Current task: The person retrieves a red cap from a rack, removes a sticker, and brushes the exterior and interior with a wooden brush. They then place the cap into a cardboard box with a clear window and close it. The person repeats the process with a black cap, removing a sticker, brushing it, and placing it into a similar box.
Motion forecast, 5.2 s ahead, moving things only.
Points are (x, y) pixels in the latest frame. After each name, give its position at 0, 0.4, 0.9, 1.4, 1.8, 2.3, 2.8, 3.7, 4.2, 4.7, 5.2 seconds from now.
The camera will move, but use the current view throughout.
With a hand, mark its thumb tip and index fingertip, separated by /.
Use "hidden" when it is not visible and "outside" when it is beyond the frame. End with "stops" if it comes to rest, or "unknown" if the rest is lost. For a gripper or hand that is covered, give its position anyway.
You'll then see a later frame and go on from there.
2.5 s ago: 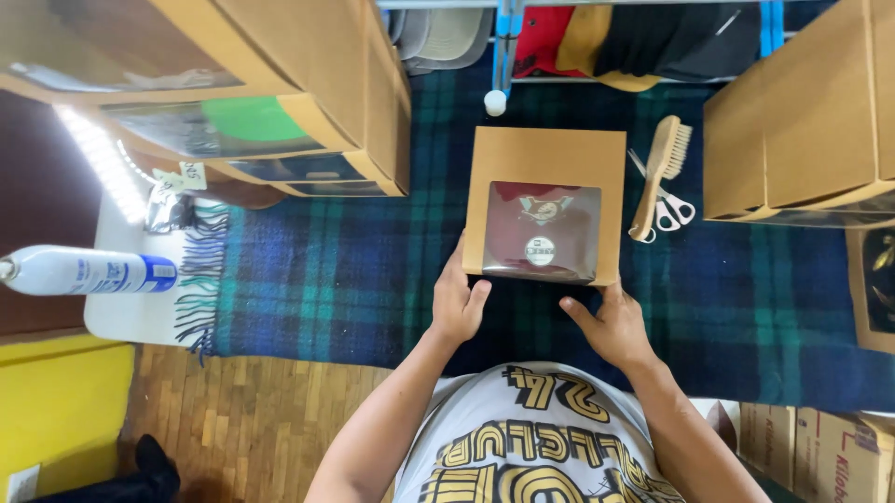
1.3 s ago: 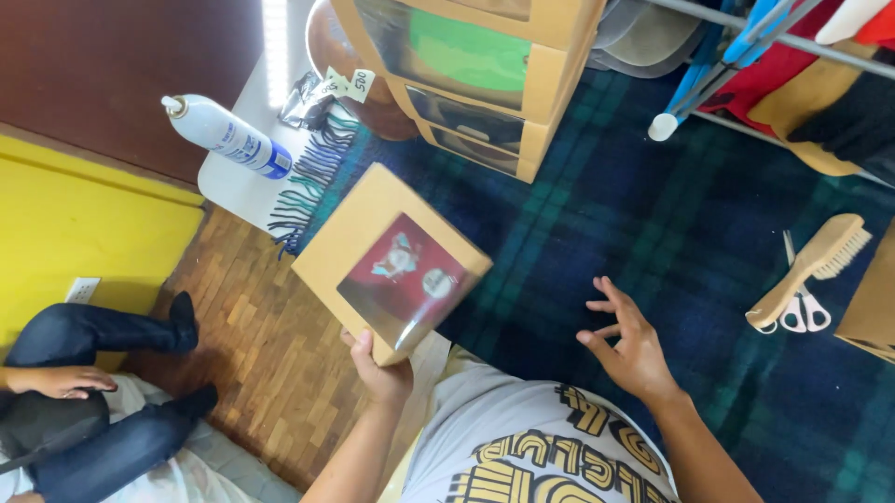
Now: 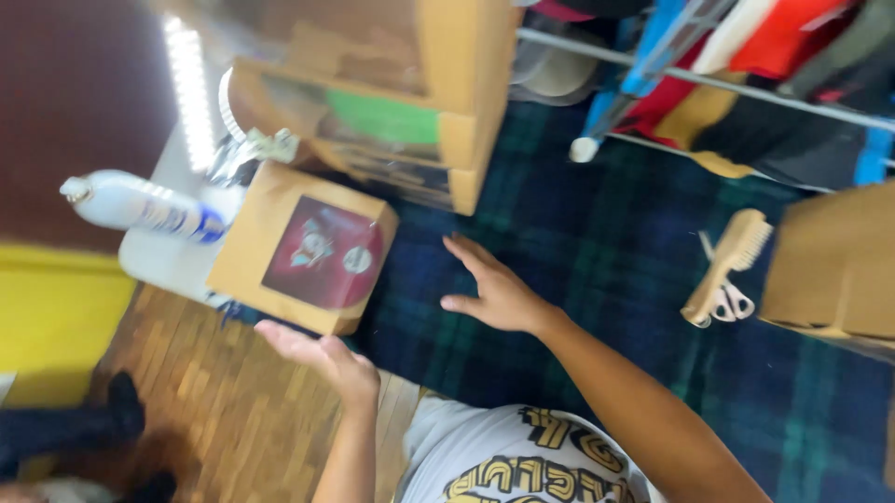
black cap with red embroidery: hidden outside outside outside outside outside outside (619, 270) (606, 277) (616, 279) (637, 303)
left hand: (329, 333)/(264, 326) (556, 323)/(553, 286) (573, 299)/(567, 264) (545, 275)/(551, 263) (538, 260)/(541, 250) (538, 265)/(540, 258) (599, 301)/(602, 251) (585, 260)/(564, 223) (565, 311)/(555, 304) (567, 302)/(594, 295) (542, 266)/(567, 262)
right hand: (444, 301)/(446, 234) (598, 346)/(619, 307) (661, 312)/(672, 294) outside outside outside (835, 240)/(861, 281) (614, 348)/(644, 321) (608, 362)/(624, 329) (636, 354)/(616, 336) (713, 343)/(709, 337)

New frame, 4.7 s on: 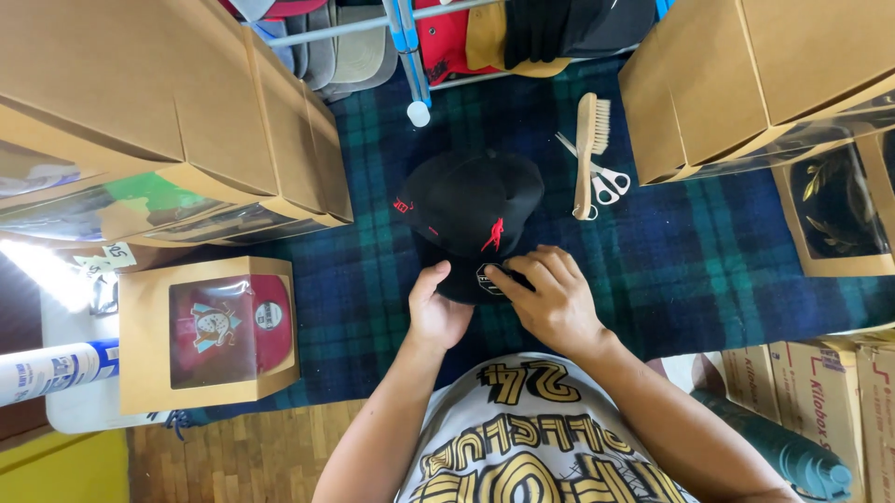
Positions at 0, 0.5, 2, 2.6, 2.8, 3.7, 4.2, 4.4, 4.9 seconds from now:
black cap with red embroidery: (468, 219) (499, 230) (504, 165) (522, 151) (526, 150) (538, 135) (509, 187) (497, 190) (497, 190)
small pale yellow sticker: hidden (570, 265) (544, 227) (547, 224) (547, 228) (407, 252) (404, 252) (400, 258) (379, 248)
left hand: (443, 260)/(465, 242) (402, 241)/(417, 227) (539, 234)/(544, 212) (545, 223)/(543, 209) (540, 212)/(546, 202) (406, 252)/(395, 258) (414, 255)/(400, 257) (406, 258)/(386, 265) (393, 256)/(365, 240)
right hand: (510, 278)/(488, 271) (580, 232)/(574, 229) (572, 208)/(549, 212) (570, 214)/(549, 204) (570, 212)/(547, 210) (539, 231)/(526, 222) (508, 296)/(512, 279) (530, 258)/(564, 226) (525, 258)/(538, 223)

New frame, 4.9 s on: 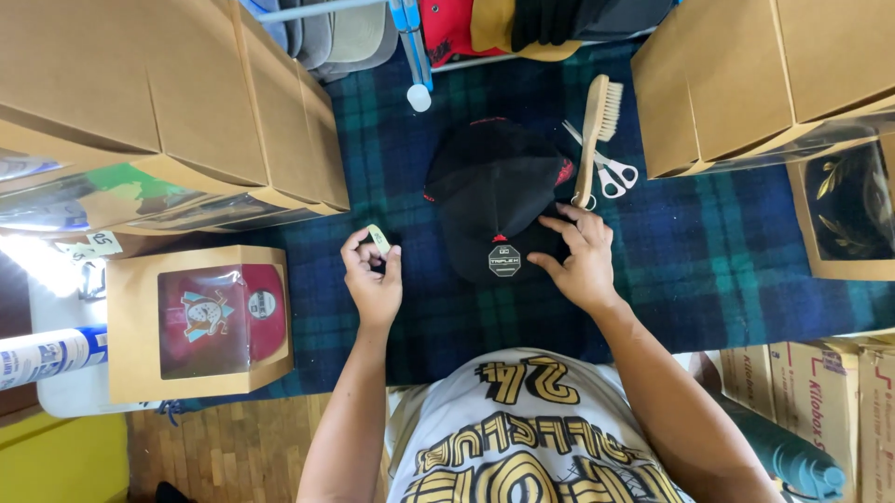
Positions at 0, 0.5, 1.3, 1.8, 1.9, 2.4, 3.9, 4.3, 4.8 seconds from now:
small pale yellow sticker: (379, 240) (388, 238) (391, 237) (463, 273) (470, 268) (465, 275) (193, 254) (90, 239) (98, 240)
left hand: (394, 249)/(365, 232) (395, 247)/(377, 237) (384, 248)/(369, 240) (467, 278)/(461, 270) (464, 277)/(462, 268) (467, 278)/(473, 273) (190, 264)/(197, 264) (80, 251)/(87, 250) (103, 238)/(105, 238)
right hand: (530, 254)/(544, 219) (553, 237)/(558, 200) (544, 254)/(555, 216) (469, 276)/(466, 260) (471, 261)/(471, 252) (465, 268)/(463, 260) (475, 282)/(465, 263) (455, 293)/(449, 277) (463, 286)/(453, 268)

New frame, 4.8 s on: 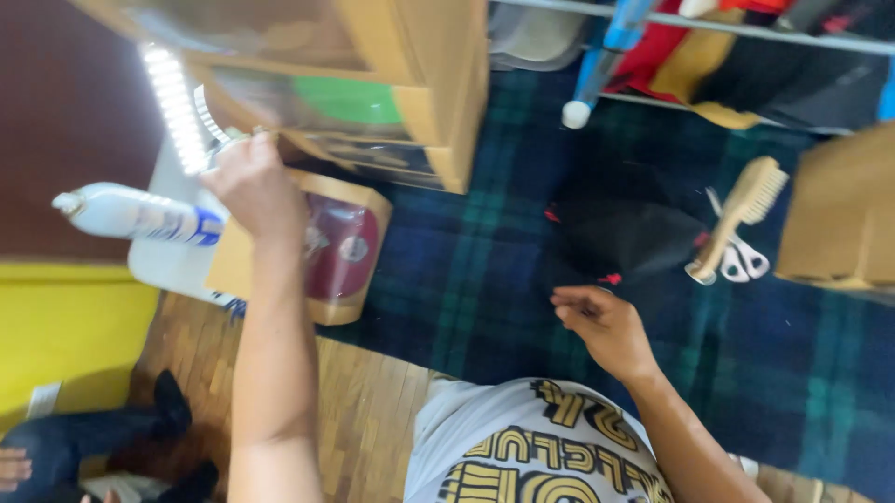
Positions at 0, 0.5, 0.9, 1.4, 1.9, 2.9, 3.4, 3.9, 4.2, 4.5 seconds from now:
foldable empty cardboard window box: hidden hidden hidden hidden hidden hidden hidden hidden outside (739, 229)
left hand: (267, 142)/(269, 143) (247, 138)/(253, 144) (236, 142)/(226, 158) (178, 176)/(185, 193) (576, 289)/(562, 234) (562, 278)/(554, 231) unknown
right hand: (561, 310)/(557, 289) (570, 325)/(569, 296) (576, 319)/(572, 303) (638, 311)/(635, 297) (634, 307)/(671, 277) unknown

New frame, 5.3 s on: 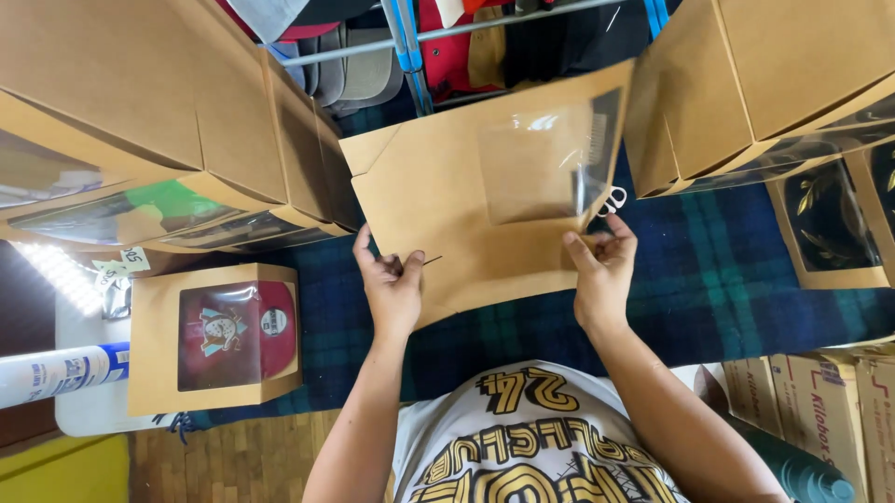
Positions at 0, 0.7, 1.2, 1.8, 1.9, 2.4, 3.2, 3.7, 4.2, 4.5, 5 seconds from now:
black cap with red embroidery: (499, 215) (499, 215) (499, 215) (499, 215) (499, 215) (499, 215) (499, 215) (499, 215) (531, 153) (684, 147) (679, 206)
foldable empty cardboard window box: (482, 203) (504, 234) (478, 273) (528, 260) (511, 231) (501, 266) (461, 298) (375, 256) (379, 224) (414, 129) (516, 96)
left hand: (421, 256)/(375, 221) (389, 247)/(323, 203) (354, 289)/(355, 219) (439, 345)/(398, 342) (447, 325)/(408, 335) (449, 327)/(417, 346) (468, 394)/(442, 407) (382, 331)/(357, 326) (343, 306)/(329, 308) (363, 203)/(357, 220) (498, 149)/(473, 165)
right hand: (568, 235)/(611, 218) (623, 225)/(642, 179) (595, 228)/(577, 215) (538, 234)/(539, 259) (557, 207)/(560, 222) (570, 287)/(560, 186) (590, 226)/(506, 182) (525, 204)/(559, 155) (552, 155)/(569, 143) (687, 199)/(723, 212) (735, 239)/(769, 253)

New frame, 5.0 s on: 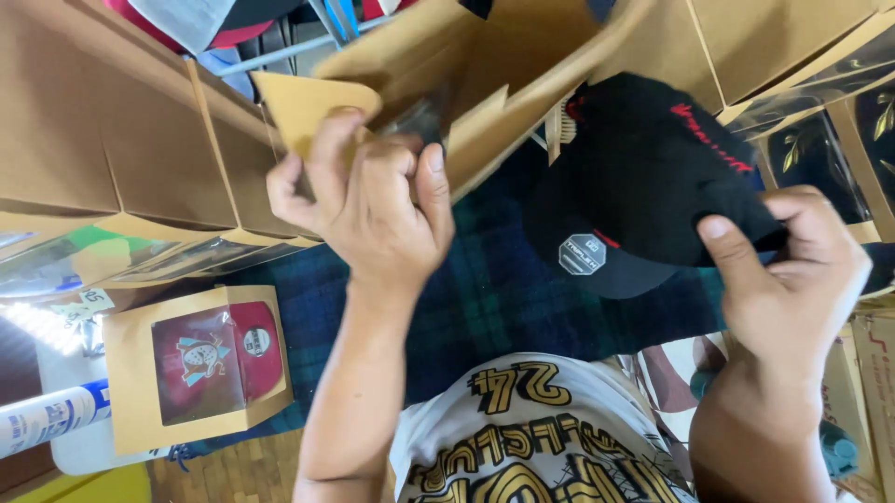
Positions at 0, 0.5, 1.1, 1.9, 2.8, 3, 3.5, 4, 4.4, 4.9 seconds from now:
black cap with red embroidery: (646, 184) (609, 178) (456, 227) (437, 240) (424, 236) (428, 235) (395, 242) (467, 263) (469, 261) (416, 251)
foldable empty cardboard window box: (441, 91) (440, 73) (415, 114) stops
wooden brush: (558, 133) (558, 133) (558, 133) (557, 146) (540, 243) (452, 287) (462, 323) (550, 210) (552, 200) (478, 371)
left hand: (428, 153)/(410, 170) (401, 134)/(377, 115) (384, 264)/(417, 249) (352, 281)/(399, 247) (351, 283)/(387, 249) (381, 291)/(410, 254) (340, 299)/(373, 264) (442, 267)/(433, 229) (411, 257)/(390, 214) (323, 242)/(358, 218)
right hand: (710, 212)/(747, 224) (639, 214)/(664, 217) (508, 182)/(509, 184) (583, 188)/(581, 168) (580, 247)/(578, 241) (515, 288)/(513, 271) (526, 311)/(516, 308) (518, 277)/(529, 241) (533, 256)/(538, 232) (519, 320)/(532, 314)

